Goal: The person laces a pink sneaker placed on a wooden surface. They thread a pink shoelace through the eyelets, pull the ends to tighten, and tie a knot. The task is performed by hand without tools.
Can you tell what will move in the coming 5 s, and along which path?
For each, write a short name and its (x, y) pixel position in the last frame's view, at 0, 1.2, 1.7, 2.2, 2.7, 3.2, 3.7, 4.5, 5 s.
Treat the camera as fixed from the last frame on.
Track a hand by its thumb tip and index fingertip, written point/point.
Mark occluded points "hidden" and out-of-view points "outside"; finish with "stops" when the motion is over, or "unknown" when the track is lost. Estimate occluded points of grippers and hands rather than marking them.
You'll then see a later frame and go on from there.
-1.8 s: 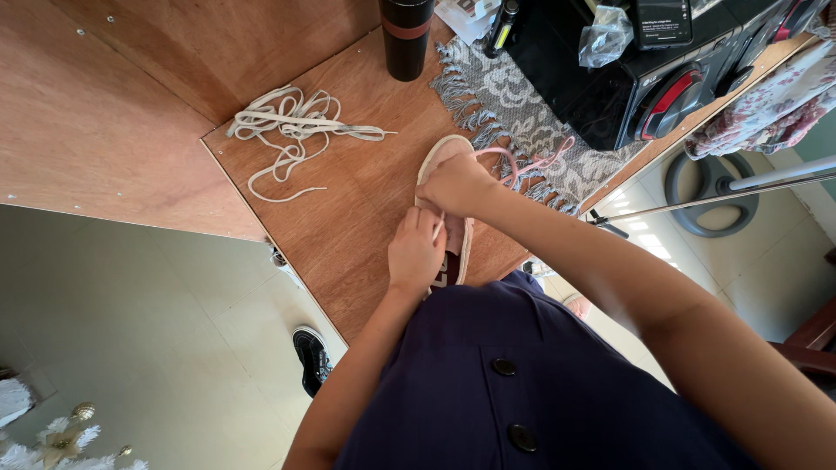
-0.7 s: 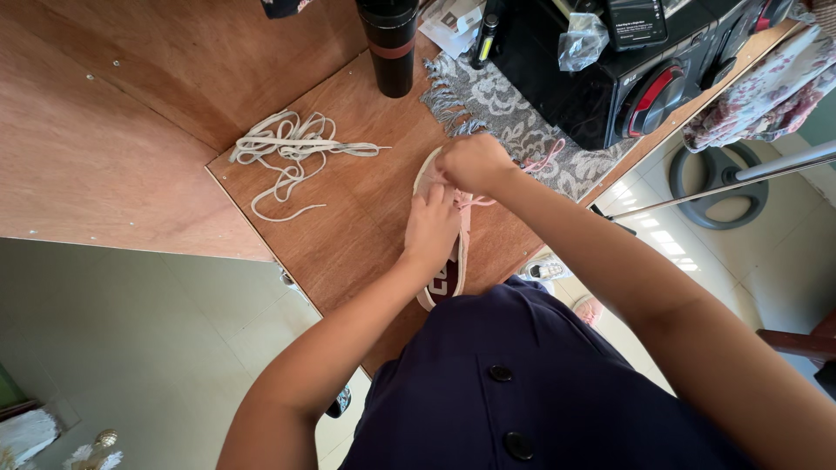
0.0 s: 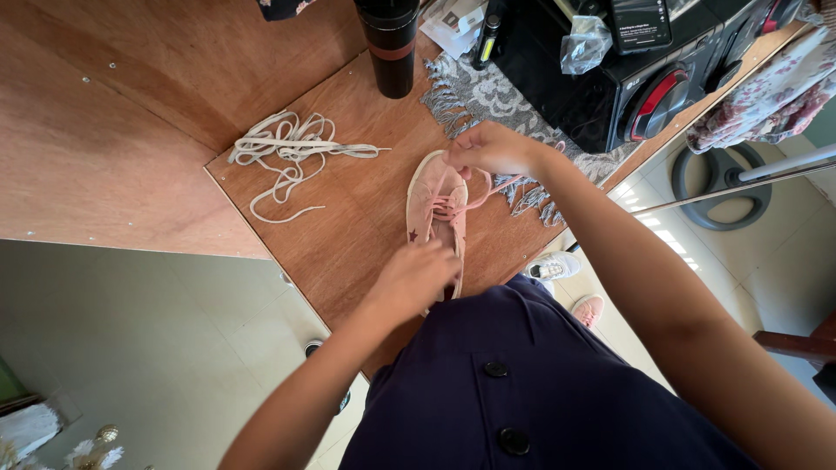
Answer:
pink shoelace: (448, 208) hidden hidden hidden (418, 240) (436, 209) (437, 207) (447, 224) (446, 227)
right hand: (447, 160)/(465, 176) (412, 188)/(425, 211) (413, 195)/(419, 213) (412, 212)/(414, 208) (433, 200)/(430, 180) (470, 226)/(474, 210) (481, 253)/(474, 259) (460, 281)/(462, 277) (468, 246)/(441, 249)

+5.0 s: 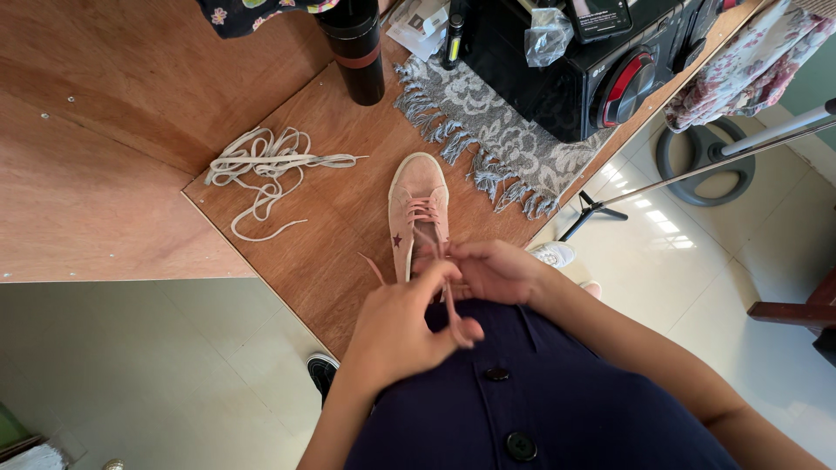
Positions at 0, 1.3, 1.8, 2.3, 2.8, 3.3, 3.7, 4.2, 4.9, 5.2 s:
pink sneaker: (418, 226) (418, 226) (413, 231) (420, 228) (424, 221) (434, 211) (439, 220) (445, 223) (438, 231) (436, 234)
pink shoelace: (428, 235) (426, 223) (412, 218) (419, 206) (426, 209) (405, 222) (432, 217) (428, 218) (421, 219) (421, 220)
left hand: (486, 328)/(456, 278) (251, 234)/(231, 215) (447, 266)/(414, 247) (435, 248)/(420, 241) (435, 245)/(421, 240) (452, 240)/(431, 236) (450, 251)/(427, 238) (437, 248)/(423, 239) (444, 248)/(435, 242) (444, 246)/(428, 238)
right hand: (454, 251)/(428, 257) (739, 234)/(706, 231) (628, 76)/(619, 42) (618, 8)/outside (436, 185)/(436, 185) (399, 188)/(404, 183) (387, 166)/(388, 161) unknown

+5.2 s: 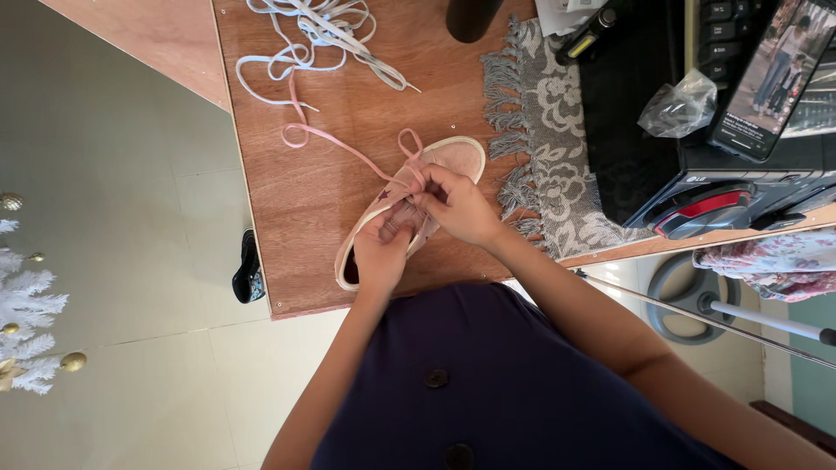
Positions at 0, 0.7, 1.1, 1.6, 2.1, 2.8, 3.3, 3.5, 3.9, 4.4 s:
pink shoelace: (406, 184) (391, 179) (392, 176) (392, 177) (390, 182) (394, 184) (395, 186) (393, 186) (393, 184) (385, 170)
right hand: (416, 198)/(415, 193) (409, 200)/(405, 187) (408, 198)/(403, 177) (402, 197)/(397, 175) (398, 210)/(400, 204) (413, 201)/(419, 192) (407, 200)/(408, 186) (407, 201)/(403, 182) (402, 202)/(400, 179) (398, 208)/(391, 181)

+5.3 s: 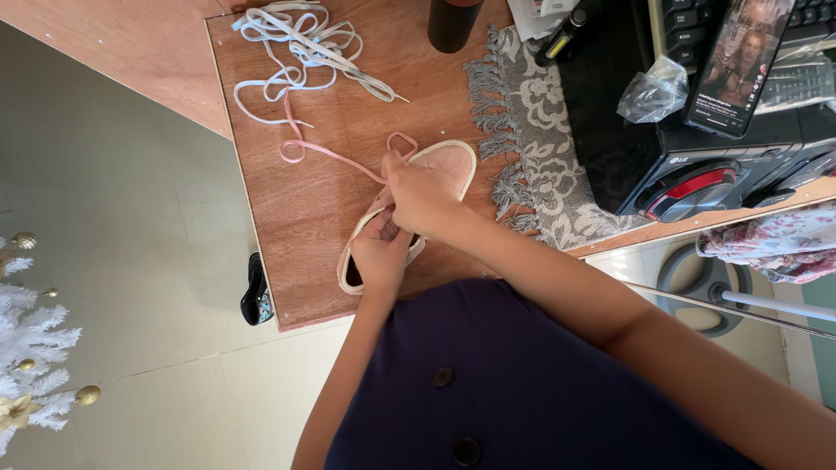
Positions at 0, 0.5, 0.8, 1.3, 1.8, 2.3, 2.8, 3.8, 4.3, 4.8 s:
pink shoelace: (384, 179) (387, 183) (387, 185) (385, 186) (396, 189) (396, 187) (401, 186) (423, 196) stops
left hand: (411, 220)/(398, 206) (408, 218)/(395, 201) (409, 217)/(396, 201) (406, 221)/(394, 203) (394, 224)/(392, 205) (383, 221)/(393, 205) (394, 213)/(396, 203) (407, 169)/(400, 171) (425, 227)/(422, 213) (425, 254)/(426, 239)
right hand: (403, 208)/(395, 176) (400, 202)/(397, 189) (400, 204)/(392, 197) (408, 210)/(403, 205) (409, 224)/(414, 210) (412, 222)/(421, 215) (409, 220)/(429, 221) (463, 252)/(468, 231) (432, 215)/(429, 229) (429, 213)/(424, 218)

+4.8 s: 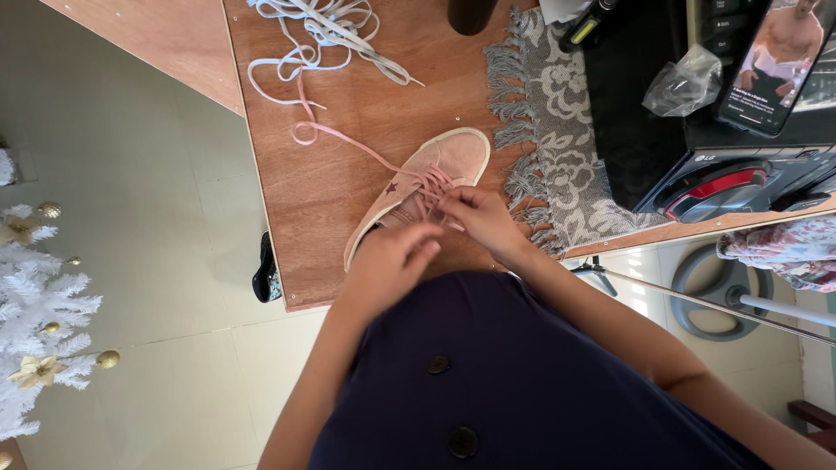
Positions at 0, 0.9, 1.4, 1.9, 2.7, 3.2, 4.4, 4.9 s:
left hand: (436, 246)/(438, 231) (430, 182)/(427, 184) (426, 172)/(426, 184) (428, 168)/(422, 184) (433, 167)/(397, 174) (435, 177)/(398, 182) (395, 201)/(394, 176) (388, 187)/(388, 173)
right hand: (443, 203)/(437, 208) (449, 198)/(441, 199) (434, 229)/(446, 212) (441, 226)/(448, 218) (492, 265)/(492, 265) (455, 237)/(470, 214) (457, 245)/(454, 255) (460, 247)/(465, 246)

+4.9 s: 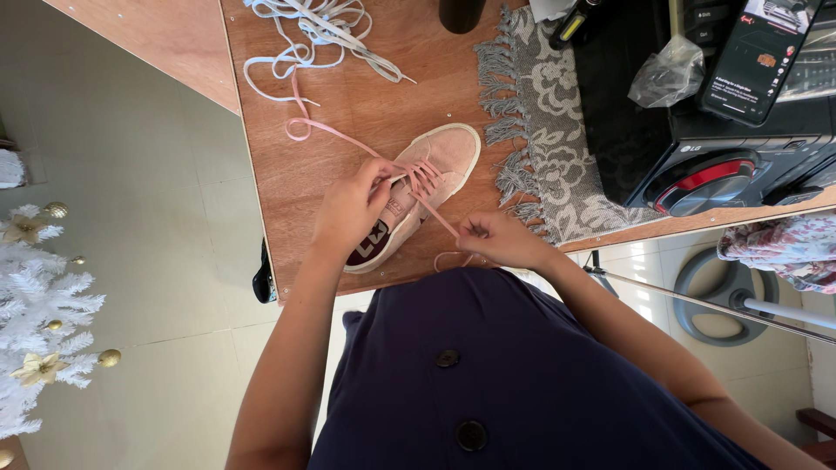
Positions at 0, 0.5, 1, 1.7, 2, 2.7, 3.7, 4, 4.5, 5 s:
pink sneaker: (410, 198) (410, 201) (408, 200) (409, 199) (408, 201) (409, 205) (420, 196) (422, 186) (410, 208) (411, 202)
pink shoelace: (419, 183) (423, 172) (417, 164) (421, 168) (421, 172) (424, 183) (424, 191) (430, 183) (438, 183) (427, 190)
left hand: (388, 184)/(388, 169) (393, 198)/(399, 192) (393, 185)/(399, 182) (402, 189)/(407, 184) (406, 191)/(405, 182) (374, 184)/(368, 197) (416, 220)/(413, 199) (439, 212)/(439, 204) (423, 188)/(426, 182) (429, 233)/(410, 217)
right hand: (460, 243)/(465, 242) (410, 217)/(424, 201) (406, 205)/(420, 198) (418, 188)/(423, 192) (418, 191)/(439, 190) (429, 199)/(436, 212) (442, 216)/(447, 231) (478, 227)/(480, 246) (763, 249)/(756, 280) (579, 149)/(578, 143)

